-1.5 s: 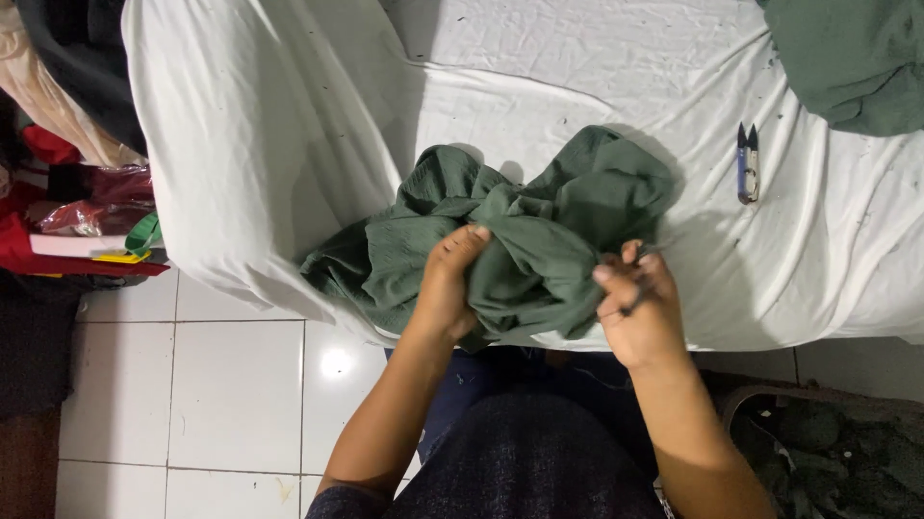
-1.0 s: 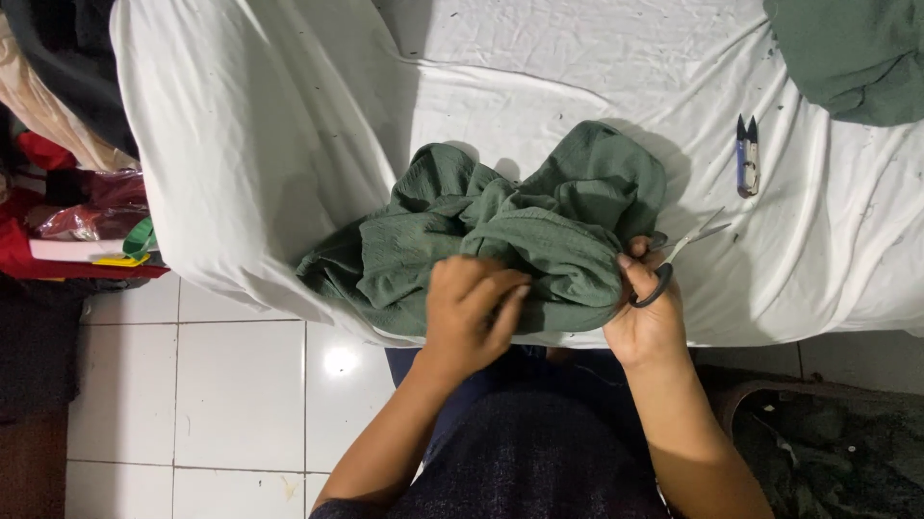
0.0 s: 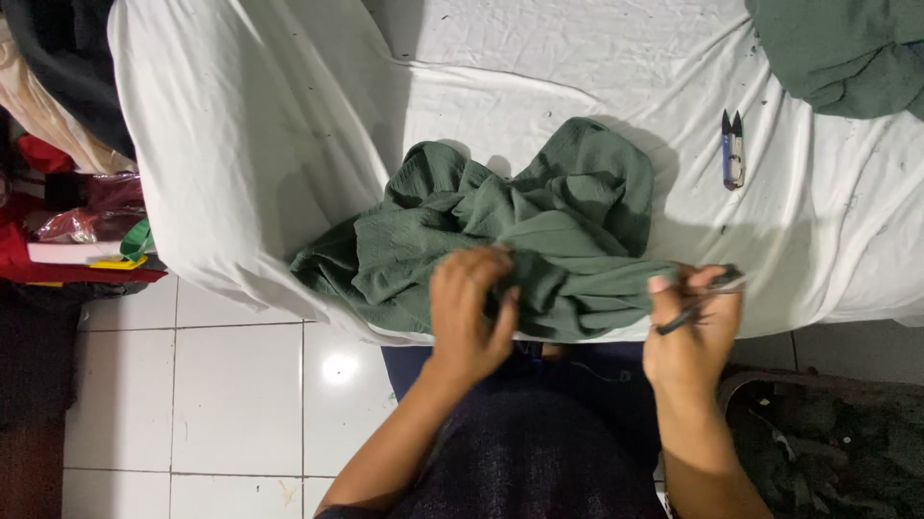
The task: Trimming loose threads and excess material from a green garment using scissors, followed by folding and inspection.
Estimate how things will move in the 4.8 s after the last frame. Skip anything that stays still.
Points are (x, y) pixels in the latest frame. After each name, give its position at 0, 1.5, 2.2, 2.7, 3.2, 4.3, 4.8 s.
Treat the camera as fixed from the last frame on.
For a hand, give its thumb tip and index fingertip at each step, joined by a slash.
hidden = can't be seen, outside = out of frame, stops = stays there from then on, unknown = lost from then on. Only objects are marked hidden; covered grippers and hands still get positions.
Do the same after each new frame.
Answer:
green textured shirt: (498, 238) (526, 131) (530, 139) (531, 171) (543, 198) (534, 184) (534, 180)
black-handled scissors: (700, 296) (705, 81) (705, 243) (631, 287) (628, 341) (600, 327) (596, 302)
left hand: (517, 287)/(508, 261) (390, 89)/(375, 71) (392, 265)/(387, 268) (417, 308)/(418, 327) (474, 349)/(461, 310) (530, 258)/(524, 247) (518, 249)/(518, 251)
right hand: (649, 277)/(701, 286) (663, 92)/(723, 55) (678, 218)/(710, 233) (617, 274)/(634, 280) (591, 327)/(623, 318) (572, 342)/(605, 315) (574, 319)/(603, 303)

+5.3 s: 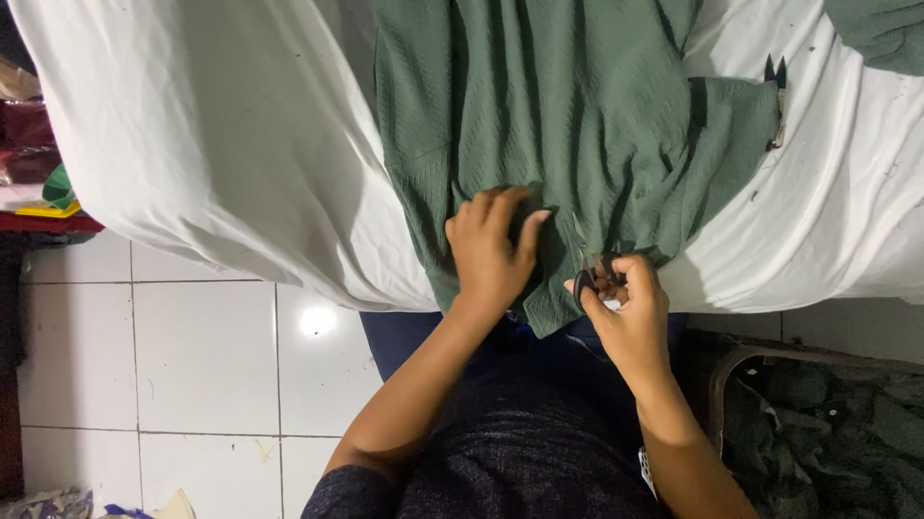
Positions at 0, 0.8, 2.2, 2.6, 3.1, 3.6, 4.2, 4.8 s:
black-handled scissors: (592, 268) (577, 252) (611, 253) (604, 228) (589, 237) (591, 243) (688, 266) (732, 140)
left hand: (538, 211)/(528, 200) (516, 214)/(516, 217) (529, 257)/(521, 263) (457, 292)/(450, 283) (472, 310)/(469, 308) (431, 246)/(403, 222) (366, 256)/(352, 250) (507, 285)/(512, 281)
right hand: (572, 280)/(604, 272) (578, 279)/(610, 262) (595, 262)/(628, 264) (579, 242)/(596, 232) (572, 251)/(589, 241) (573, 258)/(595, 247) (653, 258)/(697, 259) (731, 172)/(771, 154)

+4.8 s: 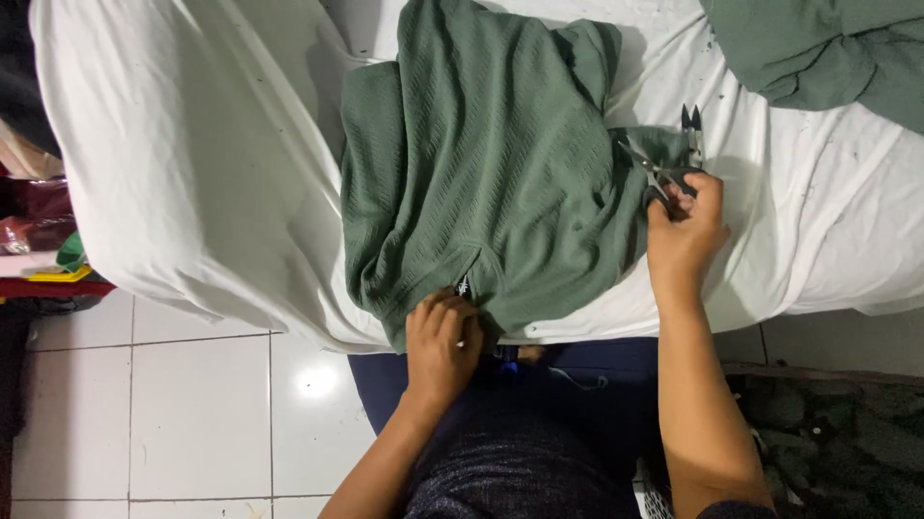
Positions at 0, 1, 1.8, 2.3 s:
green textured shirt: (491, 166) (487, 173) (466, 150) (464, 151)
black-handled scissors: (657, 174) (662, 232) (658, 267) (640, 305)
left hand: (470, 313)/(473, 308) (383, 271)/(376, 240) (340, 245)/(339, 234) (446, 291)/(441, 266)
right hand: (662, 201)/(689, 184) (629, 239)/(678, 219) (625, 272)/(668, 257) (604, 308)/(641, 289)

